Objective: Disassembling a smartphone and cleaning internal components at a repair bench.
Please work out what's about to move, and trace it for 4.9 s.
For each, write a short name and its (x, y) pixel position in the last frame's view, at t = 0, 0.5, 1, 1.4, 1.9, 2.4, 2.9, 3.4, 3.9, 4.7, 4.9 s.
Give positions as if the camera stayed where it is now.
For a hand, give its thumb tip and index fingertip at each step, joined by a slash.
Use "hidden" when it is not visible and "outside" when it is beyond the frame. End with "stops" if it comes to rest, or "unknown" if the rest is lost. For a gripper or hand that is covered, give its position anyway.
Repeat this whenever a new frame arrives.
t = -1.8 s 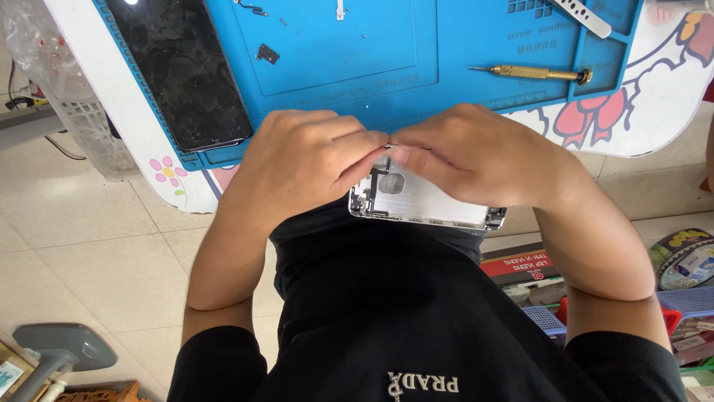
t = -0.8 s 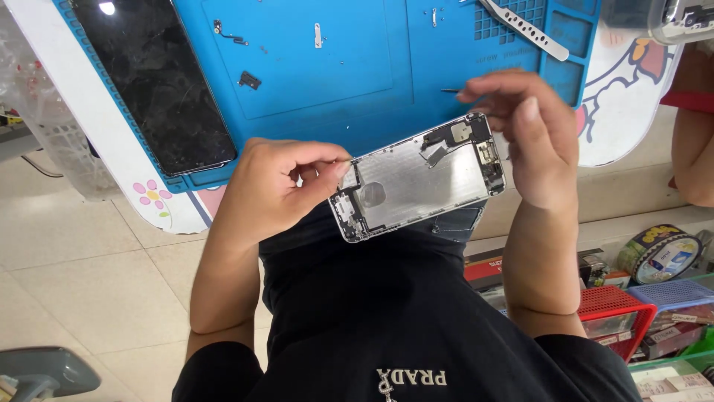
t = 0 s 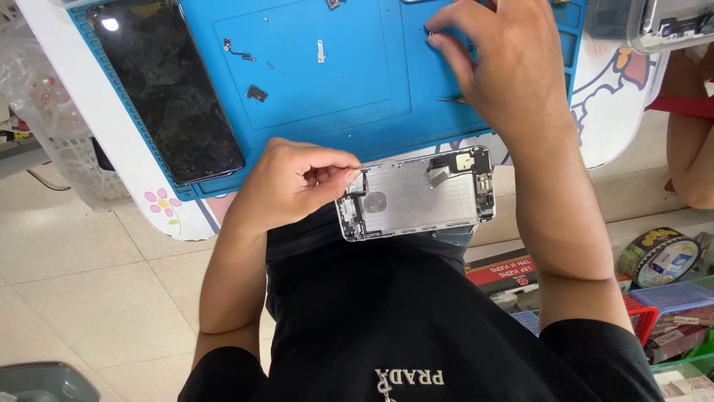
silver phone rear housing: (415, 193) (408, 192) (400, 185) (399, 183) (400, 181) (402, 182) (400, 181) (400, 182) (404, 178) (407, 169) (408, 165)
tiny silver metal part: (430, 32) (410, 112) (369, 158) (367, 157) (368, 155) (368, 156) (367, 155) hidden hidden hidden hidden
left hand: (351, 175)/(355, 162) (350, 174)/(354, 160) (353, 167)/(354, 157) (353, 165)/(352, 155) (354, 164)/(354, 155) (354, 164)/(355, 156) (356, 163)/(355, 155) (356, 161)/(355, 155) (355, 158)/(355, 154) (357, 155)/(358, 148) (357, 153)/(358, 148)
right hand: (449, 46)/(447, 35) (418, 113)/(425, 104) (380, 158)/(387, 157) (384, 158)/(387, 157) (385, 158)/(388, 155) (385, 159)/(389, 157) (383, 159)/(385, 157) (391, 164)/(389, 152) (380, 159)/(375, 152) (378, 156)/(378, 149) (380, 155)/(377, 146)

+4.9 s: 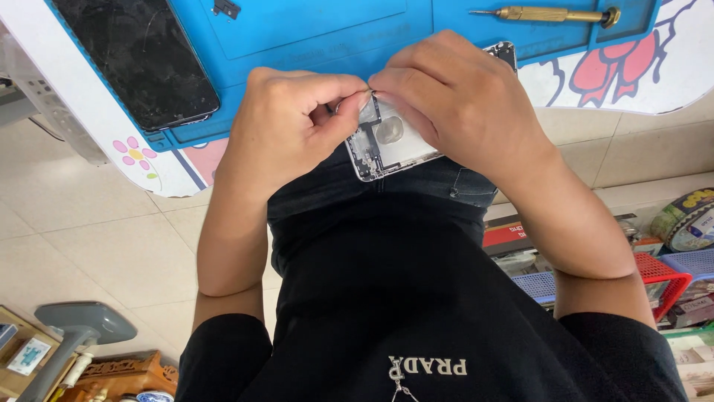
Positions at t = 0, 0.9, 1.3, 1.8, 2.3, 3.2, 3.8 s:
left hand: (362, 98)/(363, 91) (362, 90)/(362, 92) (363, 97)/(362, 93) (365, 94)/(366, 85) (360, 93)/(364, 89) (358, 96)/(360, 91) (345, 102)/(356, 94)
right hand: (392, 100)/(388, 87) (439, 136)/(441, 129) (436, 144)/(437, 123) (428, 126)/(405, 93) (422, 116)/(404, 88) (384, 96)/(382, 84) (374, 95)/(378, 82)

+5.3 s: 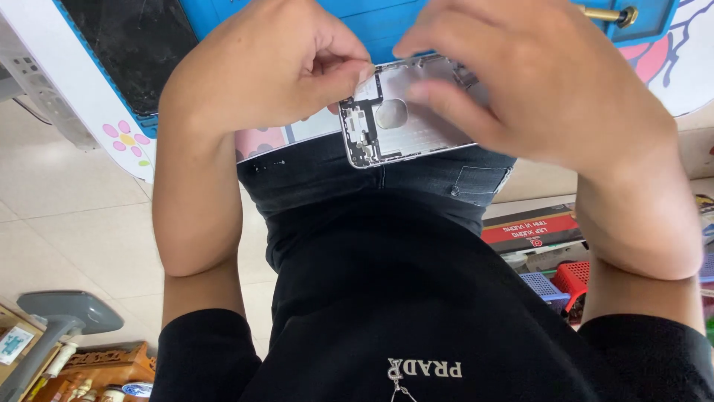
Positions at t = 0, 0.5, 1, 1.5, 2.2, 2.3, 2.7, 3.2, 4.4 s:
right hand: (413, 95)/(415, 54) (443, 130)/(436, 113) (450, 114)/(415, 82) (449, 118)/(412, 87) (451, 117)/(421, 90) (451, 121)/(418, 88) (452, 129)/(414, 88) (454, 124)/(417, 87) (451, 135)/(397, 81)

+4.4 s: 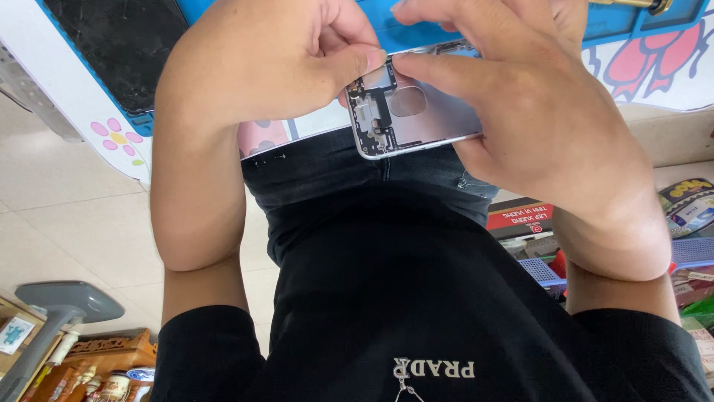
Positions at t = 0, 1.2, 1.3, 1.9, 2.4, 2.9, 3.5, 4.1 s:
left hand: (376, 60)/(372, 62) (377, 64)/(378, 62) (375, 68)/(372, 66) (370, 66)/(374, 59) (370, 71)/(374, 69) (366, 74)/(373, 71) stops
right hand: (464, 130)/(407, 74) (433, 172)/(420, 45) (429, 151)/(394, 65) (422, 47)/(408, 43) (614, 8)/(613, 26) (620, 12)/outside outside outside

